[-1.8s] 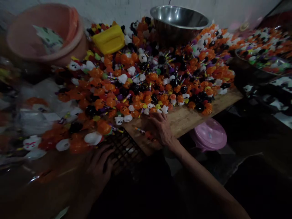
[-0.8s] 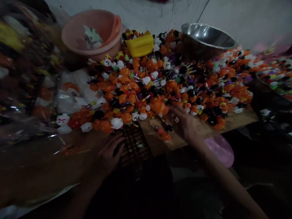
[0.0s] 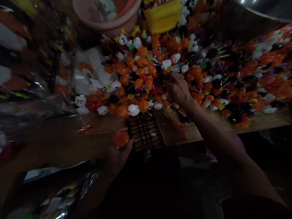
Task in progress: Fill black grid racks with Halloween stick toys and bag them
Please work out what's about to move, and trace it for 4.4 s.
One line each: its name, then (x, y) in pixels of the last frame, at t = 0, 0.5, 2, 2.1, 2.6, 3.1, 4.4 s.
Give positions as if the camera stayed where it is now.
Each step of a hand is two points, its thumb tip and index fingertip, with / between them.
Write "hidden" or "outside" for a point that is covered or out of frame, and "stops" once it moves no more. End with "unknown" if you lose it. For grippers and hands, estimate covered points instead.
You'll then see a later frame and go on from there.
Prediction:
black grid rack: (145, 131) (137, 130) (141, 138) (142, 137) (143, 138) (141, 138) (144, 134)
orange pumpkin stick toy: (121, 139) (148, 147) (155, 154) (155, 155) (156, 156) (156, 155) (134, 136)
black round-headed stick toy: (162, 77) (158, 126) (172, 123) (174, 122) (177, 125) (163, 123) (157, 114)
left hand: (130, 139)/(127, 132) (137, 140)/(144, 130) (143, 147)/(149, 138) (144, 146)/(149, 138) (142, 147)/(149, 139) (142, 147)/(149, 140) (139, 150)/(144, 145)
right hand: (162, 84)/(160, 84) (168, 130)/(167, 129) (164, 132)/(165, 131) (164, 132)/(165, 131) (164, 133)/(162, 131) (153, 126)/(154, 127) (157, 140)/(152, 137)

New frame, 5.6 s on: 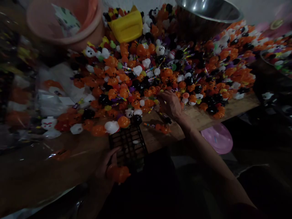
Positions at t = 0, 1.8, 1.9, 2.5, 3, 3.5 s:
black grid rack: (128, 145) (128, 145) (128, 145) (128, 145) (128, 145) (122, 145)
orange pumpkin stick toy: (120, 175) hidden (95, 175) (90, 176) (96, 170) (123, 197)
white ghost stick toy: hidden (186, 100) (169, 136) (125, 150) (123, 150) (110, 137)
right hand: (157, 98)/(153, 99) (180, 108)/(171, 89) (166, 135)/(152, 121) (127, 171)/(124, 162) (118, 166)/(120, 164) (106, 147)/(111, 144)

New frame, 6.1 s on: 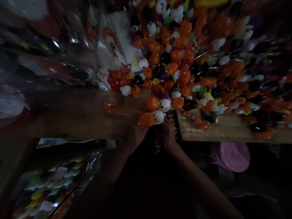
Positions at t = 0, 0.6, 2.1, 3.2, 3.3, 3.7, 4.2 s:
black grid rack: (170, 123) (156, 123) stops
orange pumpkin stick toy: (146, 120) (136, 124) (174, 144) (176, 106) (176, 107) (166, 111) (159, 107)
left hand: (150, 116)/(146, 116) (144, 138)/(146, 131) (177, 150)/(170, 129) (166, 106)/(170, 89) (168, 107)/(172, 91) (182, 105)/(186, 92) (174, 115)/(183, 99)
right hand: (153, 122)/(150, 124) (162, 122)/(155, 121) (171, 158)/(164, 154) (163, 114)/(162, 115) (163, 115)/(162, 115) (162, 115)/(160, 118) (160, 121)/(158, 117)

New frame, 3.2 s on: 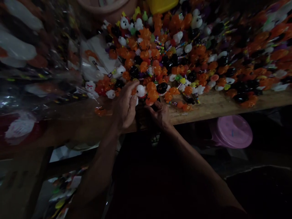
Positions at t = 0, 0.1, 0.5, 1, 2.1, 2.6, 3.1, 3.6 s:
orange pumpkin stick toy: (153, 96) (153, 96) (145, 101) (140, 99) (143, 97) stops
orange pointed-hat pumpkin stick toy: (184, 106) (184, 106) (184, 106) (184, 106) (184, 106) (184, 106) (184, 97) (179, 98)
left hand: (136, 94)/(139, 82) (138, 95)/(140, 82) (143, 89)/(148, 79) (150, 102)/(153, 87) unknown
right hand: (146, 106)/(146, 106) (146, 106)/(146, 107) (145, 106)/(145, 109) (144, 111)/(143, 109) (201, 99)/(198, 98) (187, 103)/(186, 99) (182, 107)/(181, 103) (178, 117)/(177, 109)

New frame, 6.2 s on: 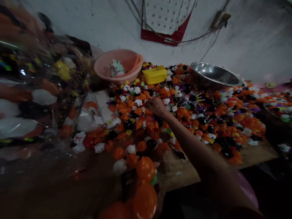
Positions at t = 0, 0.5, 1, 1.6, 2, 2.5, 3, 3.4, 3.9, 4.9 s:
white ghost stick toy with red collar: hidden hidden (178, 134) (147, 155) (144, 152) (141, 153) (140, 156) stops
orange pumpkin stick toy with green collar: hidden hidden hidden (124, 189) (126, 192) (128, 194) (123, 189) (136, 187) (166, 166) (155, 146)
orange cat-eared stick toy: hidden hidden hidden (106, 202) (108, 206) (108, 213) (108, 208) (118, 201) (126, 196) (130, 181)
orange pointed-hat pumpkin stick toy: hidden hidden hidden outside outside outside outside outside outside (109, 197)
right hand: (149, 105)/(146, 107) (144, 109)/(144, 110) (166, 145)/(165, 142) (141, 160)/(139, 157) (139, 159)/(140, 157) (136, 160)/(136, 158) (147, 169)/(145, 165) (139, 212)/(133, 211) (155, 185)/(153, 182) (148, 155)/(148, 155)

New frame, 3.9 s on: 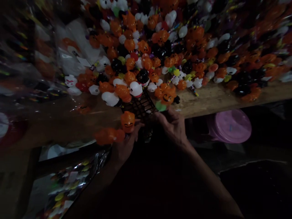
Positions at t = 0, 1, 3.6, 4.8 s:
orange pumpkin stick toy with green collar: (166, 95) (156, 83) (152, 82) (152, 82)
orange cat-eared stick toy: (128, 121) (129, 111) (147, 109) (145, 111)
orange pointed-hat pumpkin stick toy: (106, 136) (112, 120) (116, 120) (111, 107)
left hand: (141, 123)/(140, 122) (141, 116)/(143, 115) (118, 132)/(114, 123) (125, 119)/(118, 116)
right hand: (153, 113)/(152, 112) (149, 93)/(150, 94) (145, 125)/(145, 122) (144, 126)/(144, 122)

